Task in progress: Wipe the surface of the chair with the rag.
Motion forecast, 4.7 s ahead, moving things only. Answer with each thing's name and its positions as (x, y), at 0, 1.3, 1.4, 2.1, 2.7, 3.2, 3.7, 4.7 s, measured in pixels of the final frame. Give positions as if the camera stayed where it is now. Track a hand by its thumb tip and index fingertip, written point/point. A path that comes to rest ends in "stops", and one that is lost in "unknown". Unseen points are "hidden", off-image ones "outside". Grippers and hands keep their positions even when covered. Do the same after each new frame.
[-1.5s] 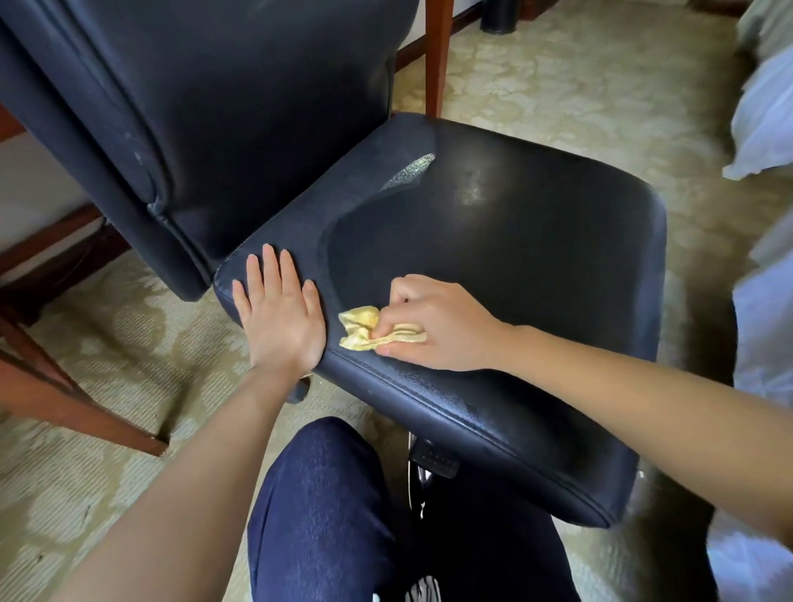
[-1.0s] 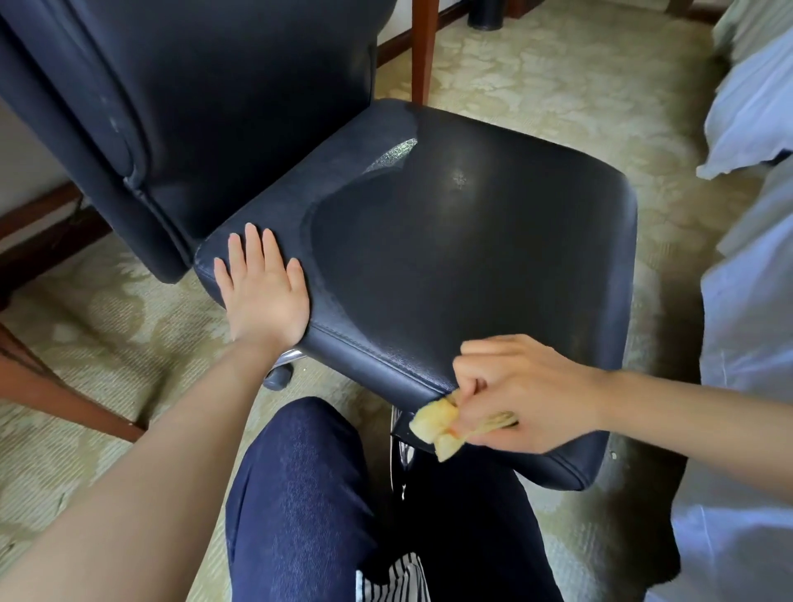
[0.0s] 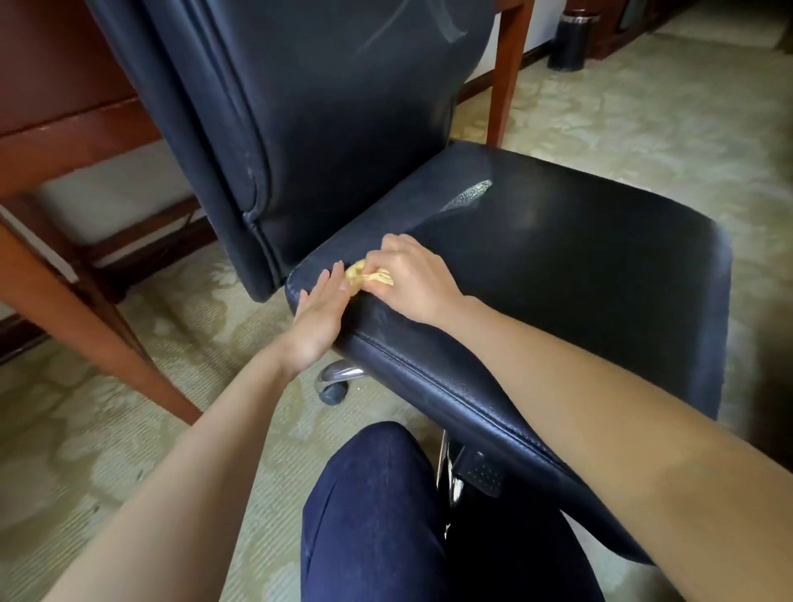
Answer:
yellow rag: (367, 274) (395, 246) (387, 228) (330, 244) (357, 327) (341, 236) (289, 314) (403, 213)
black leather office chair: (428, 223) (389, 207) (374, 197) (372, 194) (377, 212) (380, 199) (370, 221) (375, 226)
left hand: (346, 282)/(341, 262) (337, 353)/(309, 305) (334, 354)/(309, 302) (313, 366)/(307, 300) (301, 372)/(285, 296) (279, 420)/(298, 359) (257, 391)/(282, 337) (354, 338)/(307, 292)
right hand: (362, 279)/(366, 271) (398, 249)/(402, 240) (392, 228)/(397, 219) (331, 239)/(326, 235) (382, 338)/(365, 333) (351, 234)/(365, 223) (308, 332)/(298, 336) (410, 211)/(407, 206)

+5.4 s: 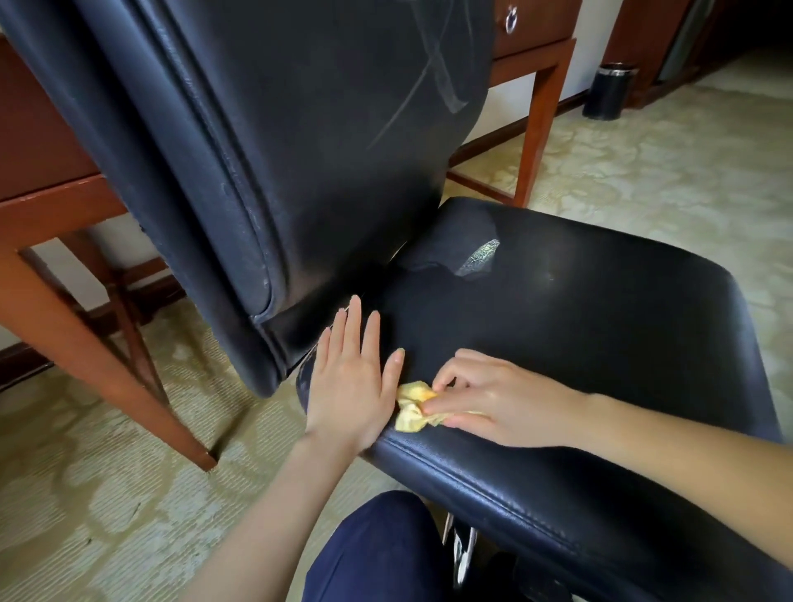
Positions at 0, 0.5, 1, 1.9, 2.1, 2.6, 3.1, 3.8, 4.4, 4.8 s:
yellow rag: (416, 407) (501, 258) (493, 220) (538, 247) (539, 216) (437, 223) (418, 266) (500, 204) (428, 238) (485, 250)
black leather office chair: (415, 273) (428, 257) (422, 247) (426, 240) (424, 239) (406, 236) (414, 231) (422, 235) (414, 244) (437, 220)
left hand: (397, 346)/(370, 305) (420, 313)/(386, 270) (419, 300)/(387, 256) (419, 295)/(390, 252) (422, 294)/(393, 251) (421, 295)/(394, 253) (418, 294)/(395, 251) (420, 290)/(399, 251) (419, 291)/(400, 250) (448, 258)/(434, 221)
right hand: (448, 421)/(429, 413) (517, 267)/(504, 260) (499, 223)/(503, 215) (551, 257)/(550, 252) (552, 220)/(554, 217) (448, 214)/(446, 207) (428, 277)/(422, 266) (514, 206)/(514, 200) (432, 242)/(428, 228) (502, 259)/(493, 248)

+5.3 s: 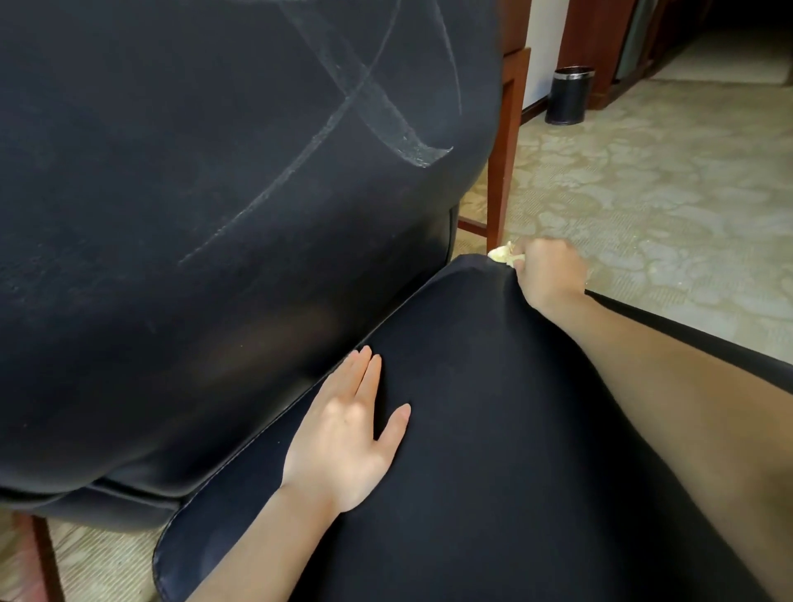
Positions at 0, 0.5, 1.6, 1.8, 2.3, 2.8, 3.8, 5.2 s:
yellow rag: (506, 254) (449, 256) (424, 394) (450, 473) outside outside outside hidden
black leather office chair: (372, 329) (370, 332) (375, 326) (384, 329) (399, 393) (401, 397) (386, 409) (256, 16)
left hand: (405, 397)/(376, 336) (408, 398)/(378, 335) (401, 394)/(374, 341) (423, 440)/(405, 368) outside/(497, 563) outside/(501, 576) outside unknown
right hand: (527, 260)/(523, 253) (472, 257)/(460, 257) (429, 426)/(425, 408) (448, 512)/(446, 494) outside outside outside unknown

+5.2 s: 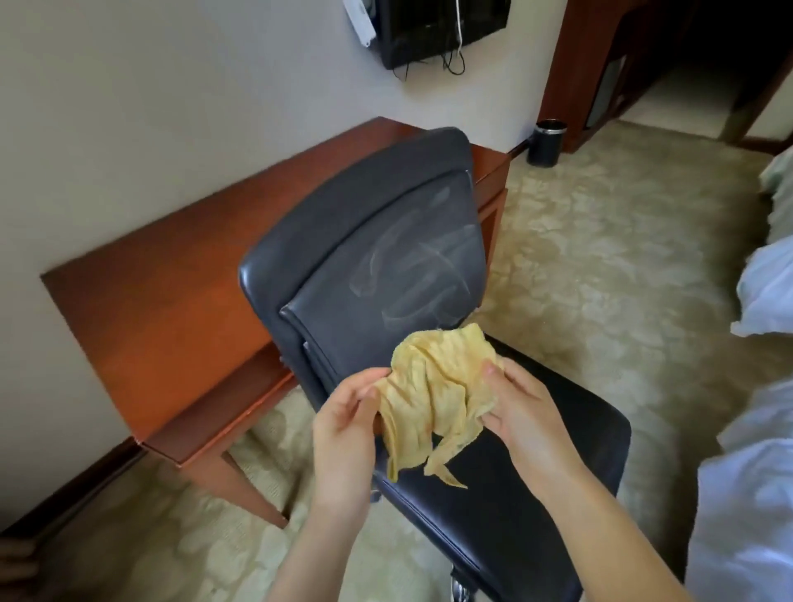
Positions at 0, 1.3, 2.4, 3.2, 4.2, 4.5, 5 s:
yellow rag: (435, 395) (532, 303) (357, 308) (390, 160) (276, 300) (283, 231) (336, 179)
black leather office chair: (428, 329) (428, 329) (428, 329) (410, 323) (398, 330) (401, 323) (394, 332)
left hand: (371, 388)/(394, 375) (470, 359)/(453, 355) (349, 276)/(344, 254) (256, 245)/(258, 226) (237, 316)/(236, 280) (233, 320)/(225, 286) (234, 304)/(210, 289)
right hand: (478, 365)/(457, 373) (520, 265)/(490, 264) (356, 283)/(362, 292) (378, 162)/(382, 152) (274, 334)/(264, 320) (289, 269)/(279, 248) (329, 171)/(320, 164)

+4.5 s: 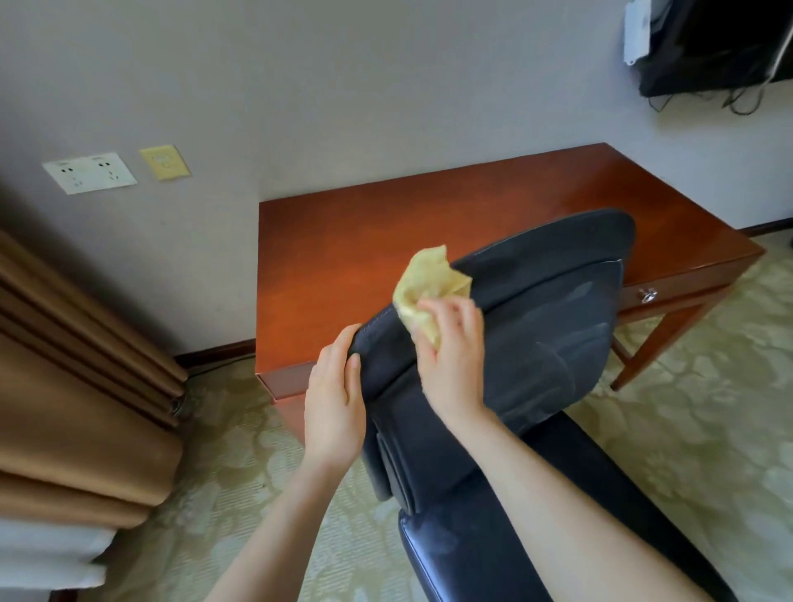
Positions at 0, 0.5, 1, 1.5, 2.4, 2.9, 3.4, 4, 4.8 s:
yellow rag: (429, 290) (509, 248) (500, 244) (506, 247) (407, 296) (435, 281) (555, 236) (558, 242) (531, 277)
black leather office chair: (508, 403) (497, 407) (499, 399) (491, 413) (498, 385) (509, 387) (499, 395) (489, 404) (488, 410)
left hand: (350, 354)/(358, 321) (356, 343)/(346, 315) (397, 355)/(344, 317) (395, 376)/(351, 323) (391, 407)/(333, 348) (418, 366)/(385, 301) (430, 366)/(414, 290) (427, 415)/(401, 307) (419, 427)/(393, 316)
right hand: (417, 327)/(417, 306) (504, 240)/(499, 226) (493, 235)/(495, 237) (496, 242)/(500, 239) (388, 318)/(386, 314) (442, 301)/(428, 295) (545, 269)/(548, 238) (524, 246)/(534, 245) (522, 296)/(530, 295)

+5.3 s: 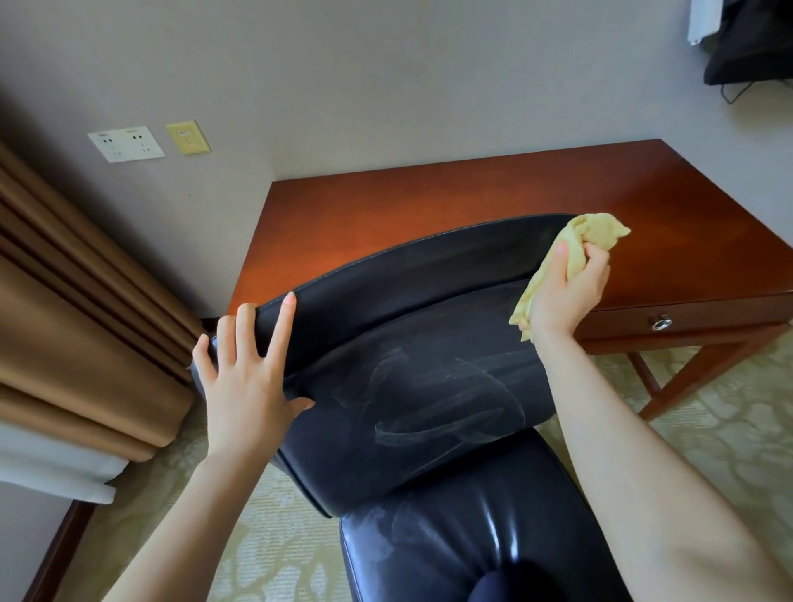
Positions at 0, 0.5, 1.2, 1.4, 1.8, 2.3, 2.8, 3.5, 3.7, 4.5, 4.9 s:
yellow rag: (570, 254) (450, 219) (188, 341) (210, 393) (349, 343) (590, 275) (475, 295) (340, 340) (350, 333) (628, 281) (455, 314)
black leather office chair: (428, 422) (410, 417) (394, 423) (404, 417) (415, 443) (444, 425) (435, 424) (436, 422) (445, 413) (460, 412) (420, 427)
left hand: (301, 418)/(284, 305) (302, 420)/(280, 304) (189, 476)/(150, 420) (151, 479)/(126, 409) (286, 388)/(244, 307) (311, 364)/(277, 285) (296, 389)/(274, 295) (290, 383)/(265, 294) (308, 360)/(315, 272) (333, 353)/(345, 263) (299, 363)/(320, 267)
right hand: (564, 246)/(574, 246) (416, 215)/(431, 216) (184, 362)/(188, 373) (206, 398)/(215, 417) (356, 354)/(349, 366) (570, 291)/(574, 279) (444, 308)/(448, 296) (341, 359)/(323, 351) (354, 352)/(336, 336) (606, 295)/(617, 278) (428, 332)/(436, 314)

